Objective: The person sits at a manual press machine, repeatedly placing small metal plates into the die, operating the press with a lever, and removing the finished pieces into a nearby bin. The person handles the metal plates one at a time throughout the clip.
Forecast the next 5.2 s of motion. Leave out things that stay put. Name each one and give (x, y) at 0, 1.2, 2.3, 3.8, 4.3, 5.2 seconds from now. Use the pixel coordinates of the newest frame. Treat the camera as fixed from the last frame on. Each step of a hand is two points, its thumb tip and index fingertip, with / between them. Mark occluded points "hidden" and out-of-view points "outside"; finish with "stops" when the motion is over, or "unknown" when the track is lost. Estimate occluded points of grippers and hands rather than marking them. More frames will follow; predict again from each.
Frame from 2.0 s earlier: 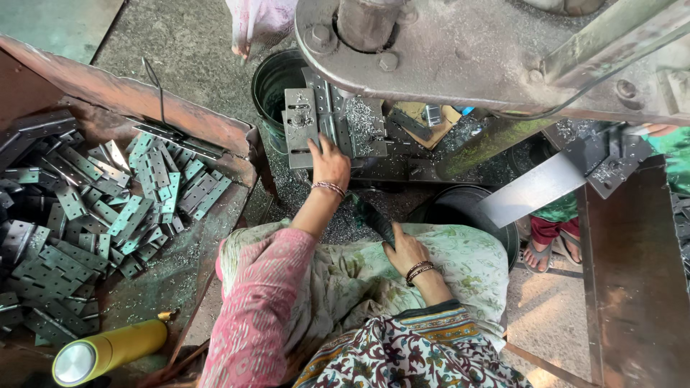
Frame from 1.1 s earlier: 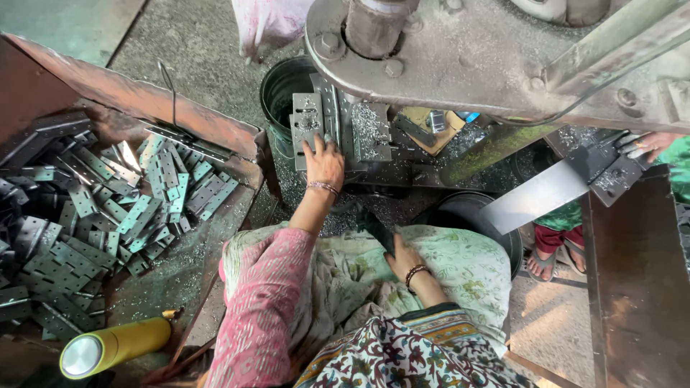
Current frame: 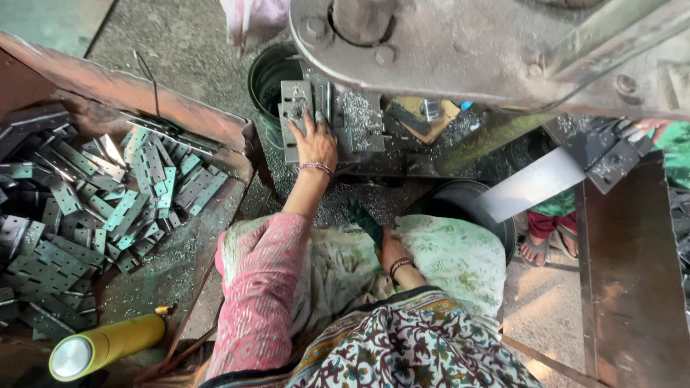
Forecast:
steel hinge plate: (327, 106) (331, 105) (329, 105) (338, 140) (336, 155) (340, 142)
left hand: (328, 144)/(323, 137) (336, 145)/(329, 132) (341, 141)/(329, 121) (333, 176)/(333, 157) (325, 165)/(321, 156) (331, 164)/(328, 145)
right hand: (377, 248)/(386, 229) (382, 246)/(390, 225) (374, 248)/(382, 226) (385, 239)/(393, 220) (381, 238)/(393, 221) (348, 182)/(346, 157)

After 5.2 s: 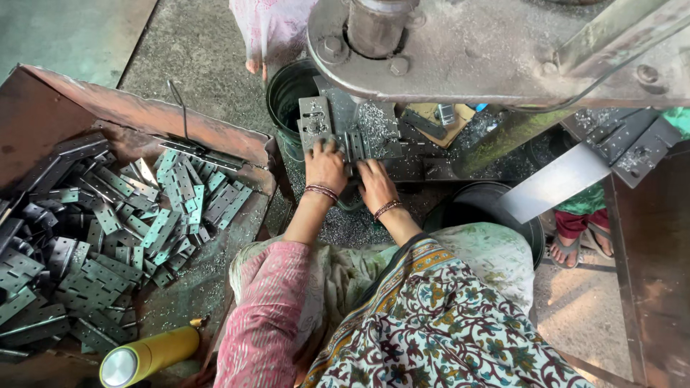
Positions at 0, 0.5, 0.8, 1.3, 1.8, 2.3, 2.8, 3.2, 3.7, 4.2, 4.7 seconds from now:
steel hinge plate: (350, 149) (345, 141) (343, 138) (341, 126) (342, 120) (339, 116) (337, 110) (343, 104) (329, 114) stops
left hand: (343, 171)/(339, 152) (345, 158)/(338, 159) (342, 159)/(335, 160) (343, 149)/(337, 137) (348, 156)/(337, 139) (346, 151)/(337, 138) (340, 142)/(334, 127) (348, 144)/(335, 131) (218, 214)/(208, 204) (213, 234)/(209, 220) (229, 205)/(229, 199)
right hand: (361, 187)/(357, 163) (398, 248)/(407, 222) (393, 250)/(399, 229) (399, 247)/(405, 227) (399, 244)/(405, 224) (393, 249)/(399, 230) (397, 251)/(404, 231) (393, 251)/(401, 228) (397, 249)/(400, 233) (403, 248)/(405, 233) (403, 251)/(405, 236)

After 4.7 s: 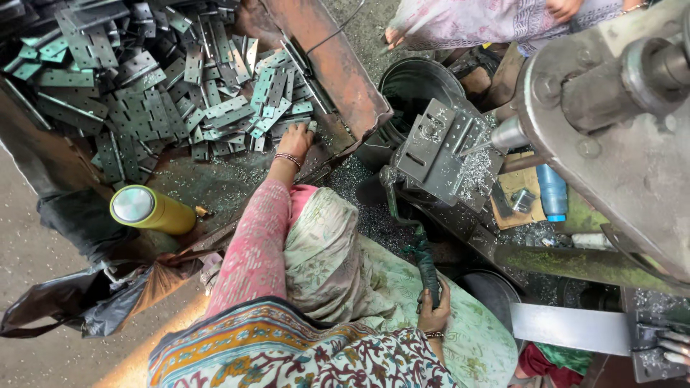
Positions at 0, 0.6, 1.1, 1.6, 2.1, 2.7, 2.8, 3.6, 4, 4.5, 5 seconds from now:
press lever with dark wrapped handle: (426, 265) (423, 265) (425, 262) (425, 262) (423, 260) (437, 256) (439, 255) (406, 257) (414, 253) (413, 252) (405, 257)
steel hinge plate: (306, 131) (399, 152) (445, 169) (442, 168) (447, 165) (453, 150) (452, 148) (452, 150) (458, 144) stops
left hand: (306, 139)/(309, 134) (390, 148)/(395, 126) (439, 196)/(432, 178) (427, 194)/(426, 179) (429, 195)/(433, 180) (431, 193)/(430, 179) (429, 194)/(430, 178) (429, 181)/(425, 171) (428, 176)/(430, 161) (436, 164)/(436, 151) (436, 169)/(440, 151)
right hand: (427, 288)/(436, 277) (422, 281)/(435, 271) (422, 284)/(436, 273) (422, 284)/(435, 273) (420, 284)/(435, 274) (434, 275)/(449, 261) (435, 273)/(451, 259) (402, 276)/(418, 268) (411, 282)/(428, 272) (409, 281)/(423, 275) (402, 285)/(420, 270)

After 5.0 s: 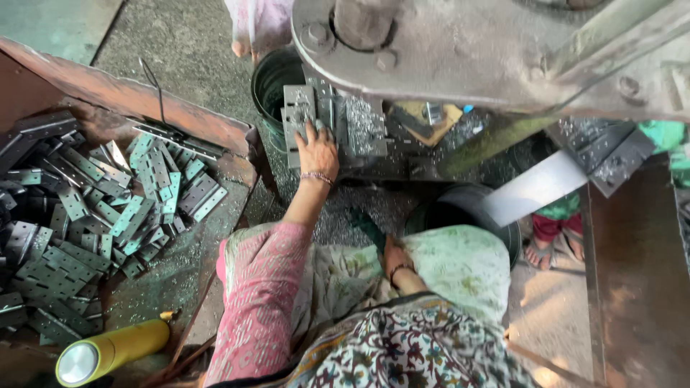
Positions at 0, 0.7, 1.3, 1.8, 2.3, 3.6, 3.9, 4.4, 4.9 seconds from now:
steel hinge plate: (331, 111) (328, 105) (325, 101) (326, 98) (330, 99) (334, 145) (333, 153) (361, 137) (336, 146)
left hand: (332, 143)/(327, 125) (328, 135)/(323, 126) (326, 134)/(321, 122) (322, 134)/(320, 121) (330, 129)/(323, 113) (326, 173)/(324, 163) (328, 163)/(321, 153) (322, 153)/(320, 140) (336, 168)/(331, 152)
right hand: (382, 254)/(390, 230) (377, 252)/(387, 231) (381, 248)/(390, 228) (377, 252)/(387, 234) (375, 251)/(385, 228) (385, 245)/(394, 225) (380, 233)/(390, 214) (373, 160)/(379, 153) (358, 186)/(354, 166)

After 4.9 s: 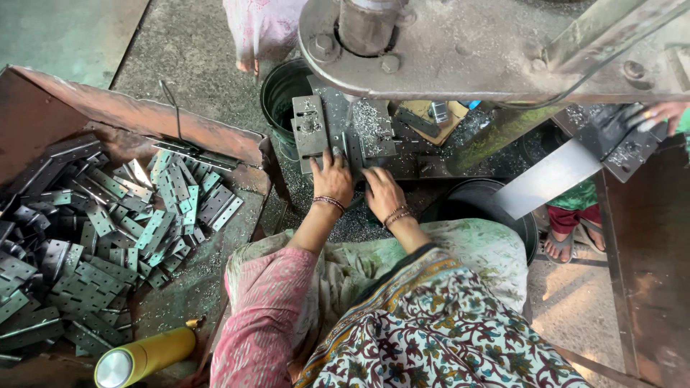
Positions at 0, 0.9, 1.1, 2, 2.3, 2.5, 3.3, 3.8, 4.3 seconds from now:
press lever with dark wrapped handle: (385, 224) (384, 227) (389, 223) (384, 227) (384, 224) (389, 223) (390, 225) (380, 237) (383, 243)
steel hinge plate: (346, 153) (344, 136) (343, 129) (338, 113) (339, 114) (340, 112) (321, 123) stops
left hand: (348, 174)/(342, 159) (343, 158)/(338, 143) (345, 153)/(338, 141) (339, 140)/(332, 128) (345, 147)/(337, 133) (343, 146)/(336, 135) (288, 150)/(278, 128) (201, 240)/(197, 236) (224, 221)/(225, 216)
right hand: (370, 189)/(365, 170) (398, 251)/(403, 227) (403, 250)/(409, 232) (404, 249)/(403, 224) (398, 249)/(405, 225) (404, 250)/(410, 230) (399, 244)/(407, 219) (397, 255)/(400, 237) (398, 259)/(405, 241)

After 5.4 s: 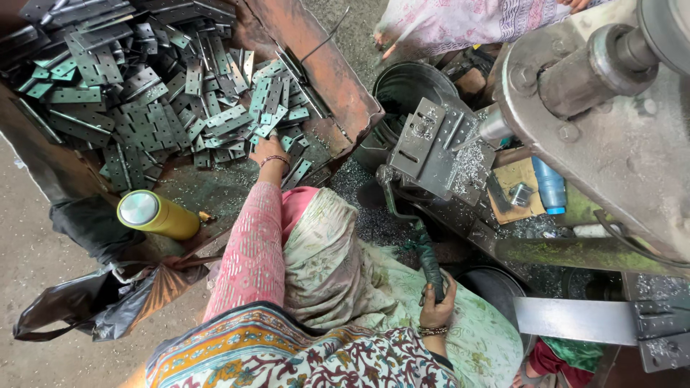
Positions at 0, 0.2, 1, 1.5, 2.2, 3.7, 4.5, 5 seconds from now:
press lever with dark wrapped handle: (429, 264) (428, 260) (428, 259) (427, 260) (424, 258) (425, 247) (417, 247) (406, 249)
steel hinge plate: hidden hidden hidden (256, 158) (360, 133) (438, 159) (445, 145) (449, 140)
left hand: (280, 151)/(275, 138) (281, 155)/(274, 142) (284, 163)/(260, 144) (280, 164)/(258, 147) (351, 140)/(372, 109) (432, 184)/(426, 174) (428, 169)/(428, 159) (433, 161)/(435, 147)
right hand: (432, 285)/(442, 272) (431, 283)/(442, 270) (429, 278)/(440, 267) (425, 277)/(437, 265) (420, 275)/(434, 262) (422, 272)/(443, 254) (414, 275)/(429, 265) (405, 276)/(423, 261)

